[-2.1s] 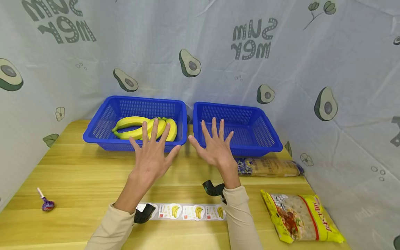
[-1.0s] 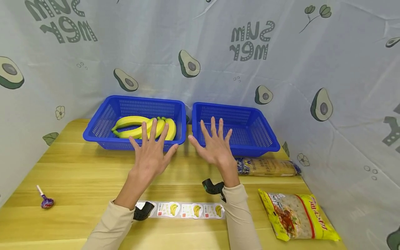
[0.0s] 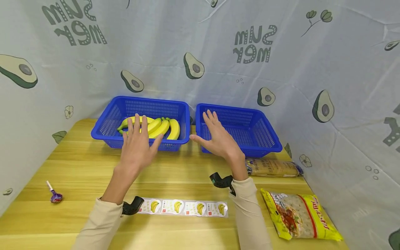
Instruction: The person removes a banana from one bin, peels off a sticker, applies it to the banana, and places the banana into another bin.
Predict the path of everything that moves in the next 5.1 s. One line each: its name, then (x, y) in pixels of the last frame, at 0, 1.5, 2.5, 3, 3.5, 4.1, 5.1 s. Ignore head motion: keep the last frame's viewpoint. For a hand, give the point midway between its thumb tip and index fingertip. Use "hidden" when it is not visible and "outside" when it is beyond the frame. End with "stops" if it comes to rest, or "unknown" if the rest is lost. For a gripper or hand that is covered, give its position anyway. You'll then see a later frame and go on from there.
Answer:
yellow banana: (149, 128) (149, 128) (149, 128) (140, 129) (142, 129) (147, 124) (160, 120)
left hand: (159, 126) (96, 132) (99, 133) stops
right hand: (204, 125) (171, 113) (157, 118) (158, 123) (160, 125) (166, 119) (181, 116)

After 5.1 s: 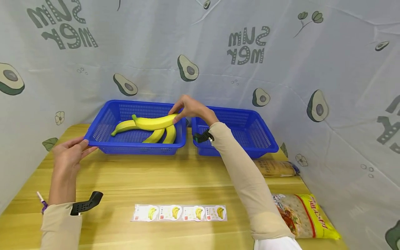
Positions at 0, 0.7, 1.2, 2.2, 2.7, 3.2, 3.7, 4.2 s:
yellow banana: (155, 124) (171, 128) (176, 138) (177, 156) (176, 166) (182, 176) (184, 181) (184, 180)
left hand: (94, 139) (92, 140) (93, 138) (136, 135) (158, 154) (165, 165) (169, 172) (170, 172)
right hand: (177, 119) (193, 125) (200, 135) (203, 153) (202, 163) (206, 172) (207, 177) (207, 179)

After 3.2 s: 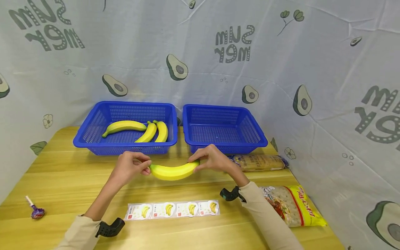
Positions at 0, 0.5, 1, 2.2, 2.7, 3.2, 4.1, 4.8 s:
white strip of banana stickers: (174, 210) (174, 210) (174, 210) (174, 210) (174, 210) (174, 210) (171, 218) (167, 213)
banana label sticker: (209, 208) (209, 208) (209, 208) (209, 208) (209, 208) (209, 208) (209, 208) (201, 198)
left hand: (157, 164) (161, 171) (162, 170) (172, 170) (201, 193) (205, 207) (201, 216) (198, 203)

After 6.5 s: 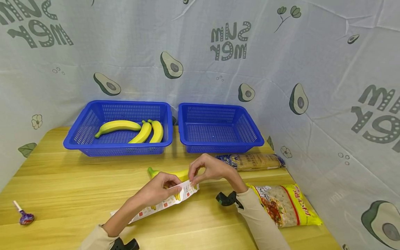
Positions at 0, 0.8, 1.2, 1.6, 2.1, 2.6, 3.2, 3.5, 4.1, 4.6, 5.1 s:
white strip of banana stickers: (159, 206) (160, 209) (162, 213) (162, 213) stops
banana label sticker: (191, 187) (194, 184) (193, 182) (191, 181) (191, 180) (181, 178) (176, 176) stops
left hand: (189, 191) (188, 195) (192, 203) (193, 203) (191, 202) (179, 180) (173, 179) (172, 179) (172, 180) (179, 178) (176, 180)
right hand: (198, 185) (202, 181) (202, 179) (199, 178) (198, 176) (190, 173) (186, 172) (185, 172) (183, 175) (182, 180) (184, 179)

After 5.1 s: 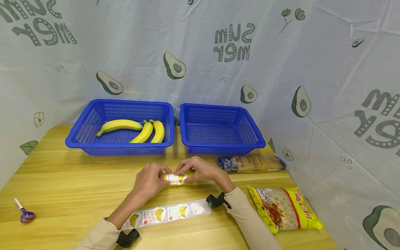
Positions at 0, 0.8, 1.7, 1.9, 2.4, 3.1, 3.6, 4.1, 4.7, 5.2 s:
yellow banana: (174, 179) (175, 180) (177, 180) (176, 180) (180, 181) (185, 185) (195, 187) (204, 178) (201, 154) (195, 141)
banana label sticker: (176, 179) (178, 180) (180, 177) (180, 176) (183, 175) (187, 175) (194, 176) (203, 167) (200, 144) (195, 132)
left hand: (177, 181) (176, 183) (179, 184) (180, 184) (186, 187) (189, 183) (175, 158) (184, 153) (193, 150) (194, 145)
right hand: (185, 180) (186, 180) (199, 168) (199, 168) (192, 169) (194, 168) (201, 168) (209, 158) (206, 136) (202, 125)

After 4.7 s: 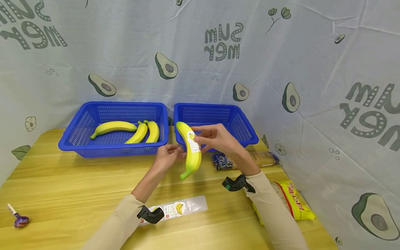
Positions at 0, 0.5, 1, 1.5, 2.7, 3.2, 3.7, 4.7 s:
yellow banana: (193, 151) (188, 138) (189, 134) (191, 128) (191, 125) (190, 131) stops
banana label sticker: (193, 142) (188, 130) (190, 126) (191, 121) (191, 120) (190, 127) stops
right hand: (200, 134) (195, 123) (197, 120) (199, 116) (197, 116) (197, 123) (198, 127) (200, 113)

